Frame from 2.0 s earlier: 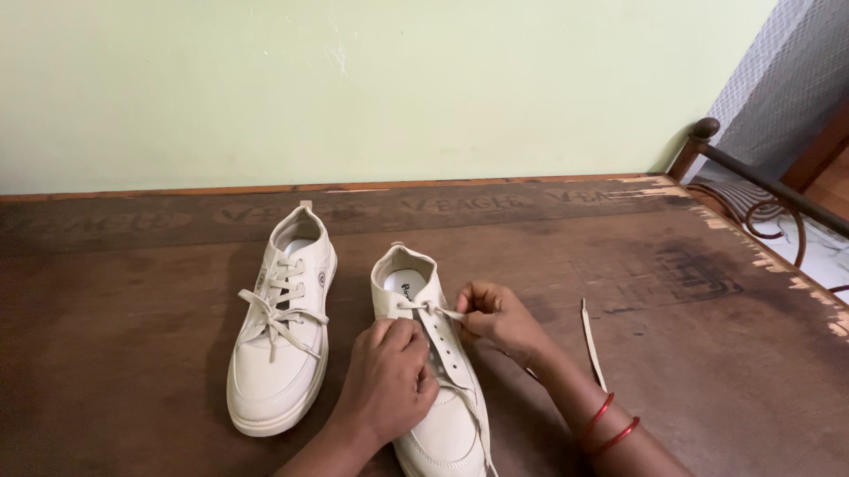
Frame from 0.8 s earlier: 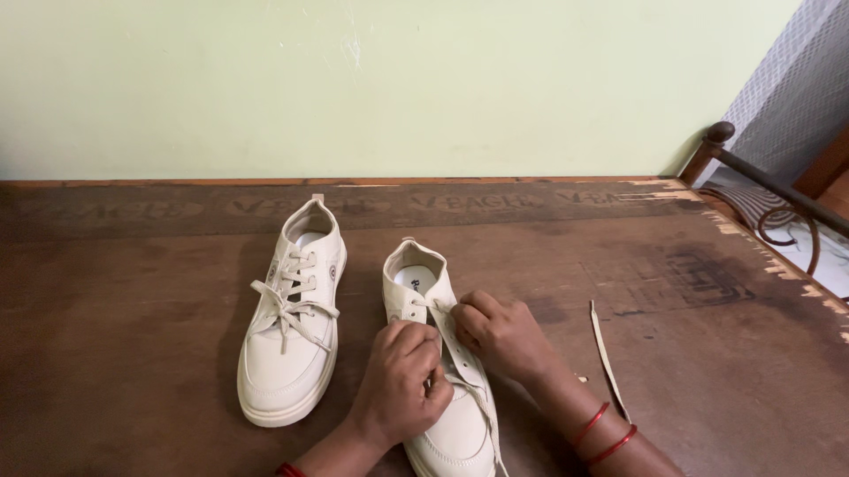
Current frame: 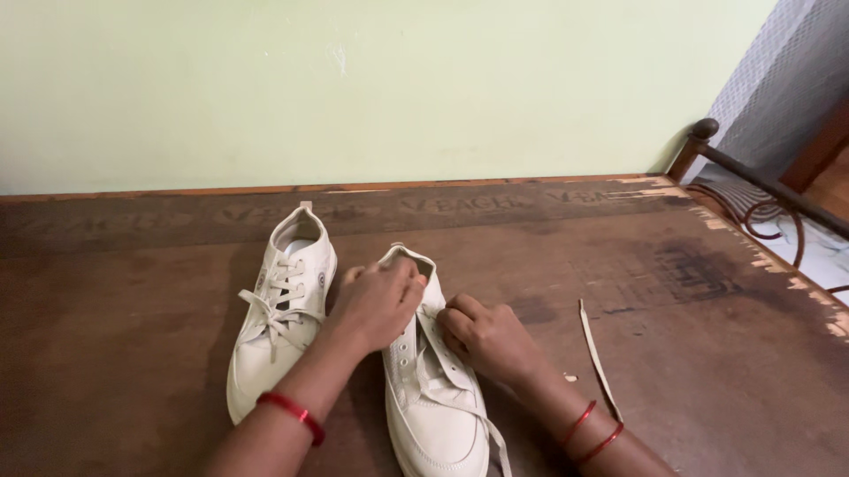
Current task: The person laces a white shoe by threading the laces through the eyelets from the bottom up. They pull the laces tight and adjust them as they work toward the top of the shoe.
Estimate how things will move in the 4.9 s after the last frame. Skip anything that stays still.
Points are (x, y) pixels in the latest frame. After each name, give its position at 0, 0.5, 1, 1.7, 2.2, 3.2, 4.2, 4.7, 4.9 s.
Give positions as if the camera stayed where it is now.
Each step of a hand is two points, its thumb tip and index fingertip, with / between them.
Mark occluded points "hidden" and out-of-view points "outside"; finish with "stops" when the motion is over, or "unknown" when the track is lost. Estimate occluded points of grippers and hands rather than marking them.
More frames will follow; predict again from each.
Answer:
white shoelace: (428, 311) (428, 310) (432, 313) (431, 319) (464, 329) (552, 284) (558, 280) (560, 252) (551, 226)
left hand: (421, 277)/(409, 282) (420, 283)/(420, 288) (422, 296)/(422, 290) (423, 289)/(416, 290) (430, 306)/(429, 297) (485, 318)/(485, 319) (438, 282)/(460, 255) (431, 265)/(443, 264) (428, 255)/(439, 265)
right hand: (445, 334)/(445, 324) (454, 332)/(448, 322) (456, 325)/(449, 316) (443, 375)/(451, 369) (494, 320)/(486, 326) (687, 253)/(665, 246) (805, 287)/(766, 282) (840, 268)/(816, 231) (810, 262)/(801, 203)

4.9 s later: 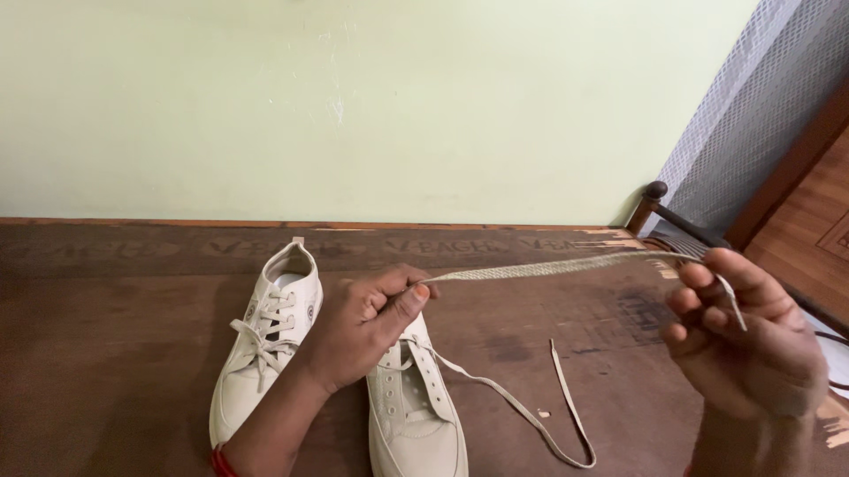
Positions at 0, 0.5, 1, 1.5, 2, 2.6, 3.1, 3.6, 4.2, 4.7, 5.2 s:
white shoelace: (531, 270) (534, 287) (531, 312) (528, 307) (526, 303) (522, 304) (546, 311) (480, 392) (424, 389) (401, 341) (399, 338)
left hand: (425, 291)/(432, 300) (417, 299)/(422, 320) (409, 305)/(414, 331) (403, 306)/(408, 329) (406, 296)/(410, 321) (420, 305)/(423, 316) (431, 316)/(436, 320) (404, 343)/(384, 333) (406, 407)/(360, 348) (395, 398)/(367, 348) (396, 398)/(367, 350)
right hand: (730, 307)/(720, 261) (705, 278)/(703, 274) (688, 297)/(693, 300) (694, 309)/(696, 315) (691, 294)/(676, 282) (706, 263)/(698, 262) (787, 289)/(784, 292) (757, 297)/(750, 303) (412, 368)/(410, 365) (403, 370)/(409, 362) (399, 361)/(398, 351)

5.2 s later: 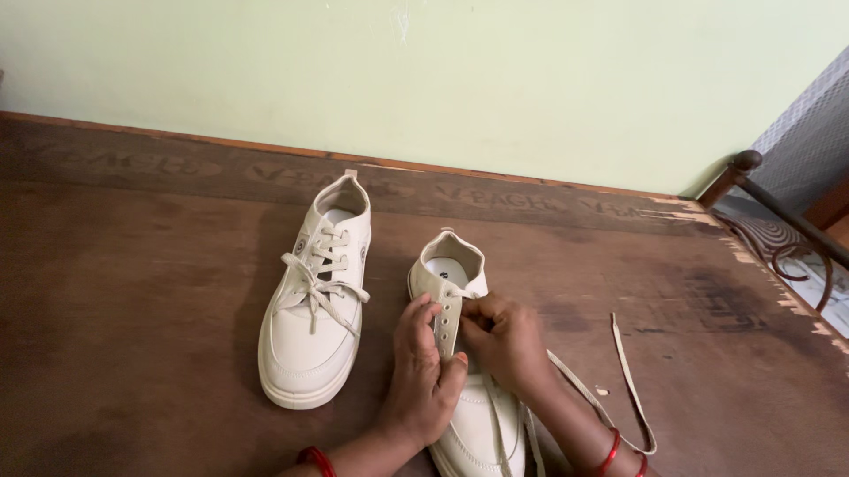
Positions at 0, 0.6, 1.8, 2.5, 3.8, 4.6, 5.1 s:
white shoelace: (463, 295) (459, 296) (445, 293) (486, 360) (463, 304) stops
left hand: (456, 358)/(429, 304) (453, 342)/(434, 302) (387, 244)/(390, 249) (489, 335)/(501, 335) (428, 357)/(443, 356) (421, 362)/(438, 356) (441, 319)/(428, 315)
right hand: (462, 320)/(461, 309) (460, 316)/(453, 309) (517, 297)/(511, 292) (469, 370)/(463, 344) (499, 331)/(494, 322) (490, 316)/(488, 305) (497, 315)/(499, 309)

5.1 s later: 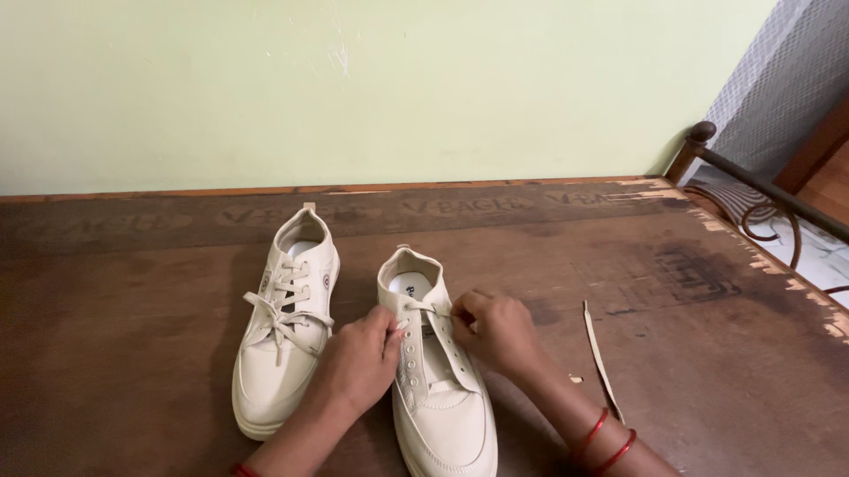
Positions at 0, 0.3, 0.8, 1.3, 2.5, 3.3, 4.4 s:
white shoelace: (426, 309) (427, 309) (423, 309) (422, 309) (417, 313) (396, 338) (381, 372)
left hand: (400, 332)/(389, 329) (396, 333)/(384, 335) (392, 330)/(384, 329) (388, 326)/(378, 329) (385, 337)/(382, 330) (374, 299)/(388, 258) (337, 274)/(346, 258)
right hand: (457, 319)/(459, 312) (463, 321)/(466, 316) (457, 325)/(461, 319) (451, 323)/(453, 315) (458, 328)/(450, 318) (397, 398)/(392, 405) (550, 361)/(528, 358)

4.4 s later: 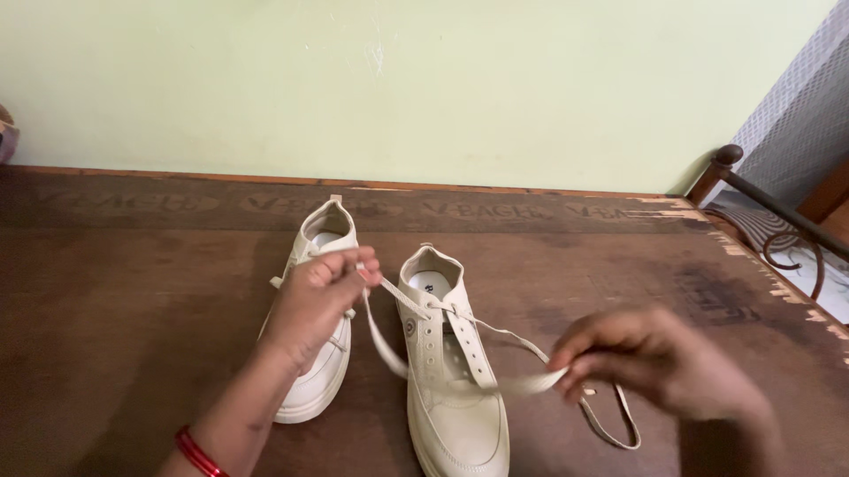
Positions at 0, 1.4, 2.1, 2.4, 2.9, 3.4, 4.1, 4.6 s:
white shoelace: (405, 368) (437, 313) (435, 310) (437, 310) (441, 311) (438, 310) (437, 312) (427, 326)
left hand: (366, 269)/(374, 254) (412, 333)/(406, 330) (420, 337)/(412, 337) (420, 335)/(415, 334) (419, 334)/(414, 334) (421, 331)/(417, 331) (427, 336)/(421, 333) (416, 331)/(414, 322)
right hand: (575, 371)/(553, 367) (468, 330)/(466, 327) (455, 345)/(451, 335) (454, 347)/(448, 334) (502, 307)/(497, 301) (452, 352)/(440, 336) (442, 346)/(441, 334) (466, 353)/(470, 350)

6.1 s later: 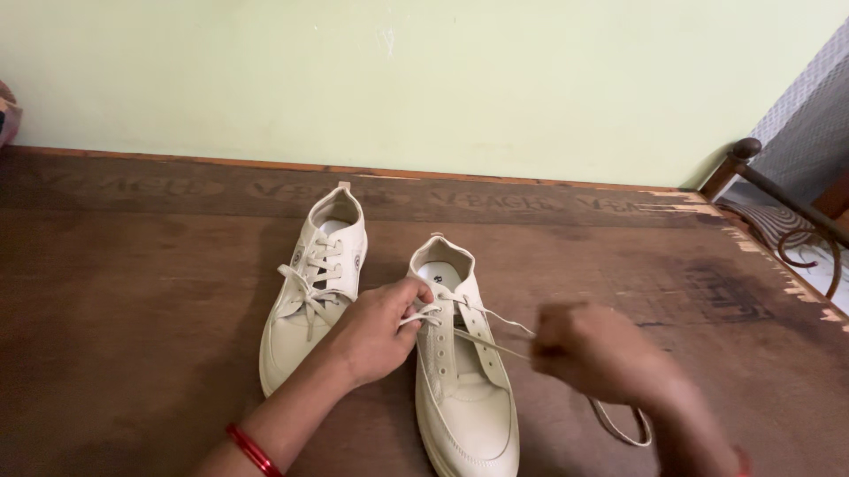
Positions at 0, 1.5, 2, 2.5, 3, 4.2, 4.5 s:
white shoelace: (471, 337) (464, 339) (451, 300) (451, 302) (453, 303) (463, 347) (472, 304)
left hand: (413, 325)/(422, 301) (422, 305)/(409, 306) (425, 302)/(425, 314) (424, 300)/(425, 310) (431, 307)/(420, 293) (437, 315)/(427, 299) (437, 317)/(427, 299)
right hand: (530, 359)/(531, 354) (533, 403)/(530, 397) (457, 359)/(455, 336) (474, 354)/(477, 355) (495, 370)/(496, 374) (513, 417)/(513, 409) (610, 280)/(611, 274)

